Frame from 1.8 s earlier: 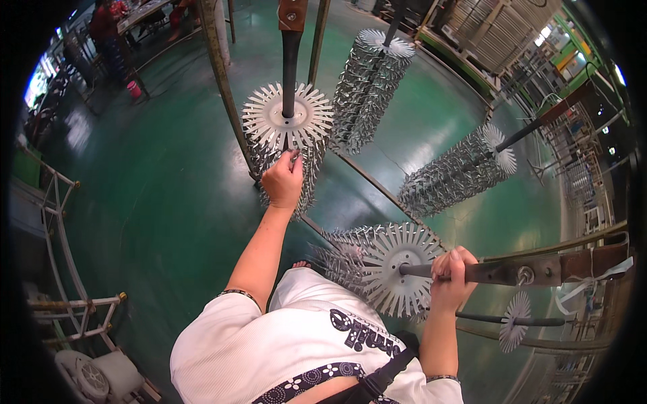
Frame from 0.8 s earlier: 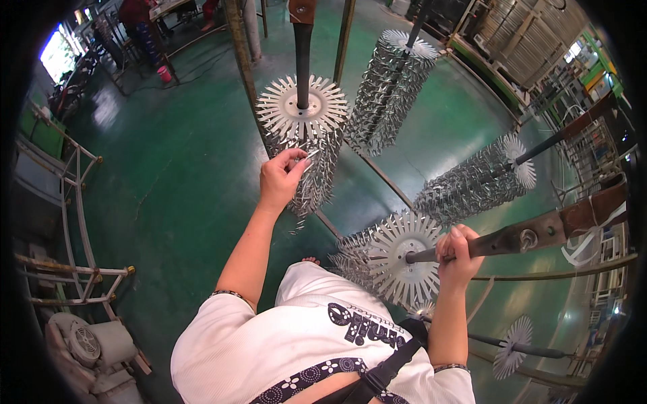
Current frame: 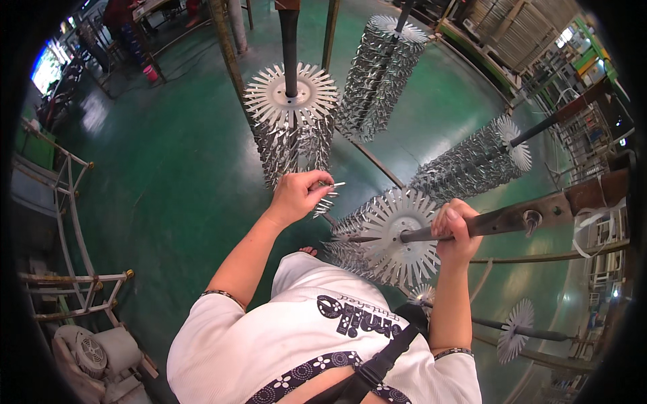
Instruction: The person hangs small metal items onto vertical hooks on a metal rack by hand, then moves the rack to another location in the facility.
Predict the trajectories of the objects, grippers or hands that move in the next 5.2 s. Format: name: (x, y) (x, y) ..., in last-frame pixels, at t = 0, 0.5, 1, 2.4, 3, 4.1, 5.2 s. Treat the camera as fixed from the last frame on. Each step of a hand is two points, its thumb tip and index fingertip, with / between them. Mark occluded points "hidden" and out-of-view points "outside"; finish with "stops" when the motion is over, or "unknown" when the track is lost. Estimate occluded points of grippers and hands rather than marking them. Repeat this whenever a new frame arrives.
hanging metal rack with slotted disc and white ribbon: (404, 236) (407, 235) (409, 234) (412, 218) (404, 168) (398, 150) (396, 148)
strip of small shiny metal parts: (326, 199) (347, 229) (355, 233) hidden hidden hidden hidden
left hand: (326, 188)/(327, 182) (346, 224)/(349, 218) (348, 230)/(349, 224) (435, 226)/(440, 211) (445, 163)/(445, 151) (445, 133)/(443, 133) (440, 138)/(441, 134)
right hand: (449, 212)/(449, 231) (454, 213)/(453, 234) (451, 212)/(450, 233) (464, 176)/(464, 201) (558, 156)/(542, 117) (484, 206)/(479, 201) (444, 260)/(440, 261)

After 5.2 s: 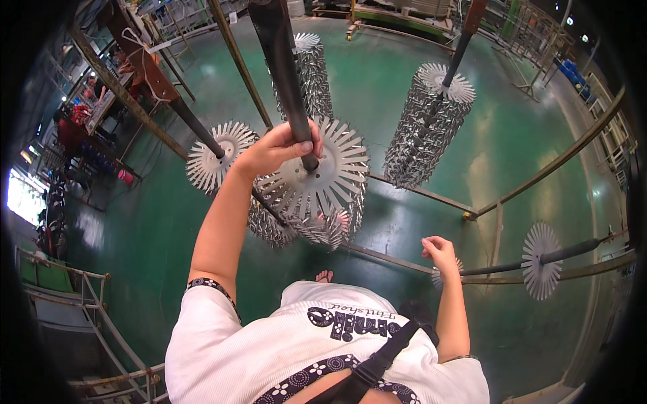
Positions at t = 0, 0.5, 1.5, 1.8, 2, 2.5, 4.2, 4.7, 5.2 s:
hanging metal rack with slotted disc and copper bar: (221, 156) (221, 156) (221, 156) (221, 156) (212, 161) (199, 159) hidden hidden (165, 166)
left hand: (312, 148)/(316, 142) (311, 161)/(314, 134) (181, 123)/(153, 119) (135, 77)/(113, 83) (114, 45)/(111, 46) outside/(112, 5) unknown
right hand: (423, 241)/(423, 243) (414, 266)/(414, 268) (292, 301)/(303, 297) (271, 298)/(282, 294) (269, 291)/(280, 288) (264, 283)/(274, 281) (230, 267)/(243, 269) (215, 262)/(227, 261) (218, 271)/(230, 271)

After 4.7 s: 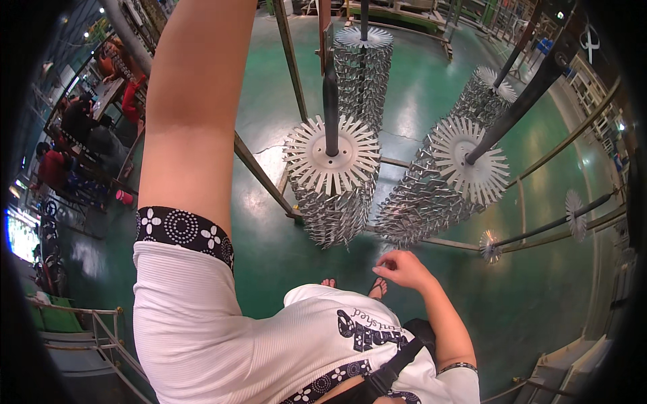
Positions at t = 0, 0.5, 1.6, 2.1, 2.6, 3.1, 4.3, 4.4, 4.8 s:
hanging metal rack with slotted disc and copper bar: hidden (325, 157) (339, 160) stops
strip of small shiny metal parts: hidden hidden (338, 232) (336, 240) (335, 257) (407, 275) (512, 240) stops
right hand: (376, 272)/(381, 267) (378, 281)/(383, 277) (399, 282)/(403, 279) (414, 285)/(417, 280) (413, 287)/(415, 285) (435, 294)/(436, 290) (519, 262)/(515, 259) stops

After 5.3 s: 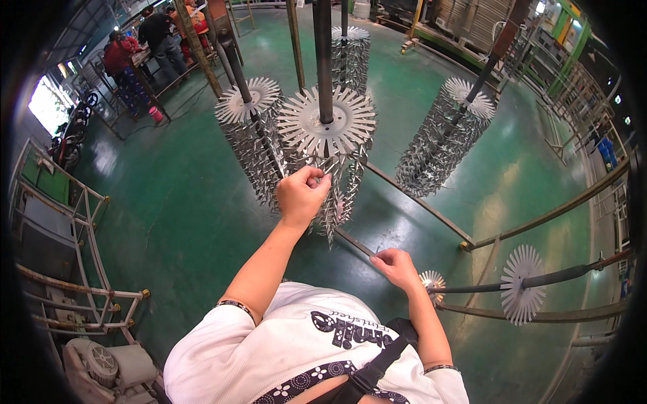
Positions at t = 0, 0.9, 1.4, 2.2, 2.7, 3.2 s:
left hand: (327, 177)/(321, 178) (340, 173)/(334, 172) (342, 177)/(338, 170) (287, 180)/(282, 179) (223, 49)/(194, 41) outside
right hand: (372, 260)/(377, 260) (372, 266)/(376, 266) (371, 267)/(377, 265) (378, 260)/(382, 259) (355, 256)/(360, 255) (342, 237)/(350, 238)

